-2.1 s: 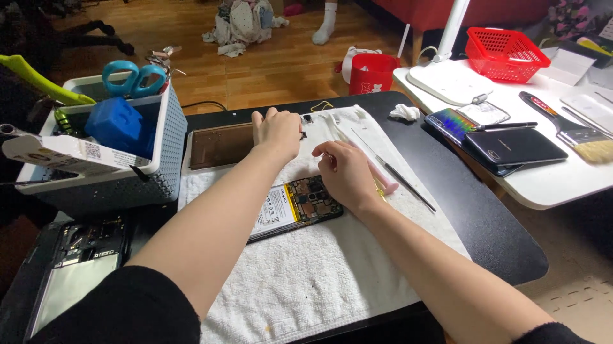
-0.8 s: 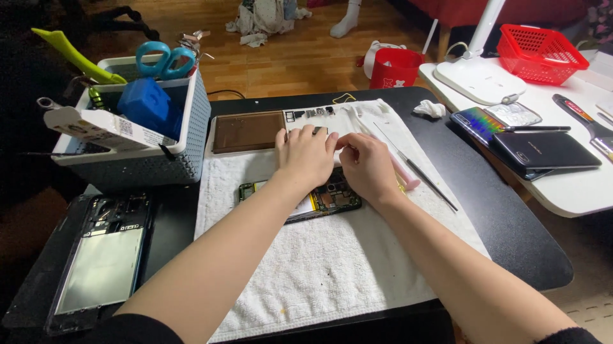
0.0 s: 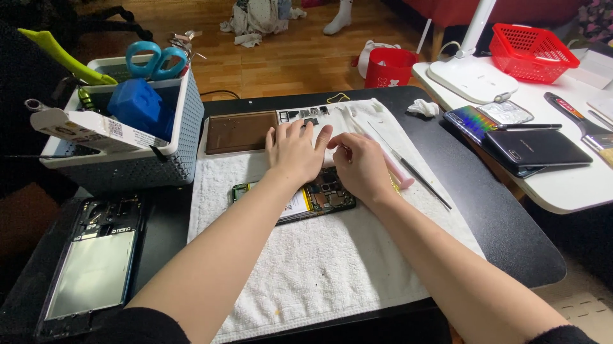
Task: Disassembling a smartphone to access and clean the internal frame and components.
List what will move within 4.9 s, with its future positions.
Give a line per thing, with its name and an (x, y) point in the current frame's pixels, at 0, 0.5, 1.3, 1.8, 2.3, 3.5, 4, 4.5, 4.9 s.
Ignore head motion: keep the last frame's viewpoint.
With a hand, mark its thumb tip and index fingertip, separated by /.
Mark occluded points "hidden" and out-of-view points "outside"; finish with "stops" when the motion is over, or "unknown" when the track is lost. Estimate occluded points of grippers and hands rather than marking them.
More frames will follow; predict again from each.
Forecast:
left hand: (331, 124)/(311, 124) (328, 122)/(310, 124) (330, 125)/(311, 129) (328, 127)/(308, 124) (326, 128)/(309, 123) (325, 131)/(311, 124) (324, 132)/(313, 122) (307, 161)/(310, 148) (301, 184)/(301, 170)
right hand: (340, 150)/(330, 147) (342, 150)/(330, 147) (342, 149)/(329, 147) (342, 149)/(329, 147) (341, 150)/(329, 147) (341, 149)/(330, 146) (341, 149)/(329, 147) (345, 148)/(346, 153) (345, 161)/(335, 159)

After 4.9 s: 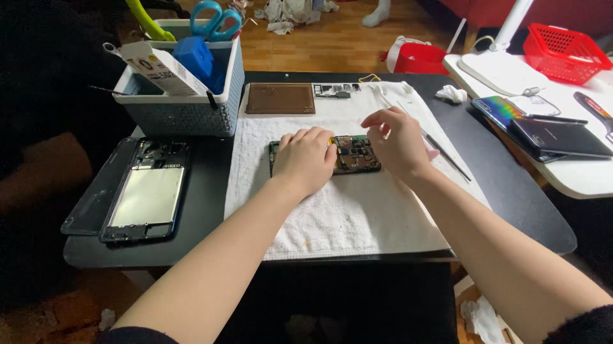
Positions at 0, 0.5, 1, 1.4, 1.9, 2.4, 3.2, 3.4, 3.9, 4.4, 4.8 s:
small black square module with flex cable: hidden hidden hidden hidden hidden hidden hidden hidden (369, 135) (343, 138) (342, 140)
left hand: (332, 148)/(332, 138) (331, 153)/(339, 150) (332, 156)/(341, 162) (325, 151)/(332, 150) (326, 151)/(332, 152) (326, 152)/(331, 154) (322, 152)/(330, 153) (323, 151)/(330, 151) (331, 148)/(335, 140) (356, 150)/(338, 140) (350, 145)/(334, 147)
right hand: (374, 132)/(364, 130) (379, 146)/(363, 146) (374, 146)/(357, 149) (361, 151)/(346, 143) (353, 153)/(346, 146) (348, 148)/(347, 143) (341, 146)/(346, 147) (341, 143)/(346, 143) (371, 117)/(369, 112) (344, 118)/(339, 110) (350, 120)/(337, 115)

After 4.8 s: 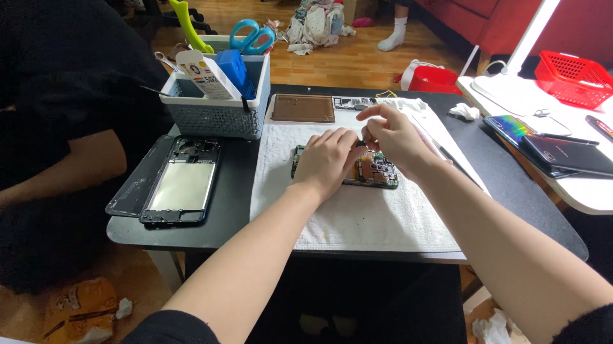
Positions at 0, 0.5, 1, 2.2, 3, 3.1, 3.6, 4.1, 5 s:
small black square module with flex cable: (360, 143) (358, 129) (346, 125) (346, 156) (341, 163) stops
left hand: (367, 148)/(352, 150) (352, 139)/(346, 148) (348, 134)/(339, 142) (345, 155)/(341, 157) (338, 150)/(335, 158) (336, 153)/(335, 162) (336, 154)/(335, 160) (334, 147)/(329, 159) (362, 127)/(362, 134)
right hand: (369, 126)/(356, 121) (366, 119)/(358, 113) (353, 142)/(350, 143) (381, 158)/(381, 152) (388, 175)/(390, 180) (389, 176)/(394, 183) (386, 173)/(391, 178) (385, 179)/(392, 183) (399, 109)/(403, 109)

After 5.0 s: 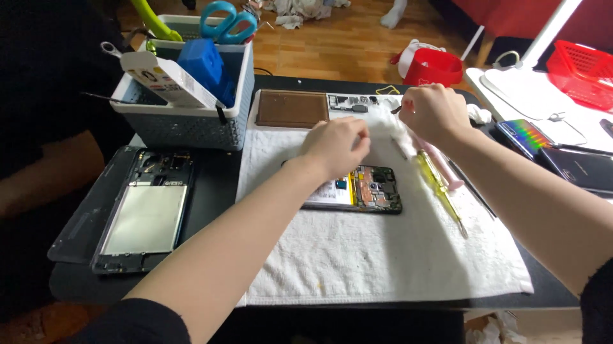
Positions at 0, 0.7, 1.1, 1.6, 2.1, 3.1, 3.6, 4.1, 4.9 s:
tiny black camera module: (396, 110) (391, 121) (386, 118) (387, 110) (389, 108) stops
left hand: (364, 140)/(362, 146) (386, 139)/(379, 141) (382, 142)/(377, 143) (382, 142)/(380, 144) (382, 143)/(378, 145) (381, 145)/(378, 145) (380, 144)/(378, 144) (380, 146)/(378, 143) (380, 130)/(384, 126)
right hand: (404, 113)/(408, 112) (396, 122)/(400, 119) (405, 126)/(391, 120) (420, 127)/(393, 119) (417, 122)/(392, 117) (407, 119)/(390, 115) (404, 117)/(389, 113) (400, 119)/(390, 113) (412, 116)/(401, 104)

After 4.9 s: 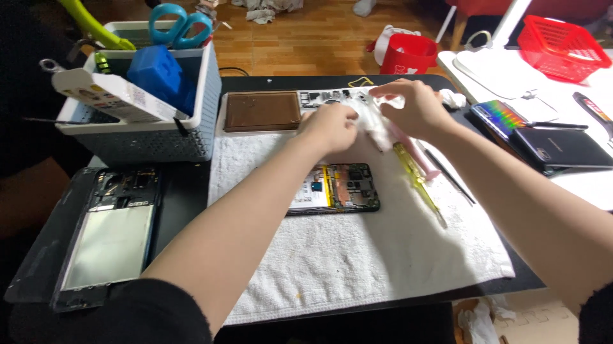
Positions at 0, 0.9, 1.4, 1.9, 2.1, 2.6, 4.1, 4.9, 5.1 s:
small black square module with flex cable: (317, 186) (349, 139) (365, 117) (363, 121) (362, 118) (360, 108) hidden hidden hidden
left hand: (353, 125)/(357, 120) (304, 149)/(317, 148) (319, 143)/(330, 142) (320, 135)/(332, 134) (343, 136)/(351, 133) (364, 135)/(362, 132) (366, 132)/(360, 122) (362, 133)/(358, 123) (360, 131)/(357, 125)
right hand: (383, 108)/(371, 95) (316, 173)/(320, 161) (361, 109)/(360, 105) (370, 117)/(369, 113) (367, 127)/(362, 122) (379, 122)/(361, 109) (373, 120)/(360, 105) (378, 119)/(366, 109) (378, 121)/(365, 112)

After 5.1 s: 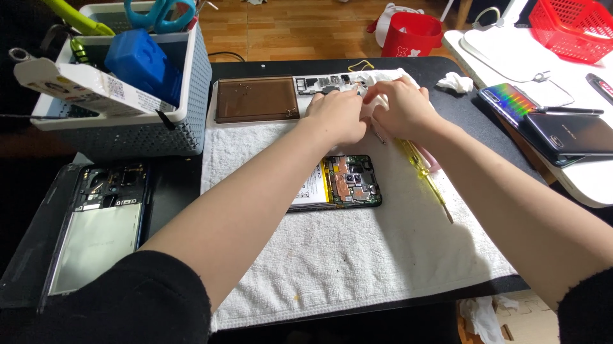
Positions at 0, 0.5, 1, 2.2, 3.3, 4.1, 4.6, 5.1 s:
right hand: (379, 109)/(366, 99) (378, 109)/(367, 93) (386, 102)/(372, 87) (380, 101)/(368, 88) (375, 87)/(373, 80) (370, 86)/(369, 81) (370, 89)/(369, 84) (372, 86)/(373, 86)

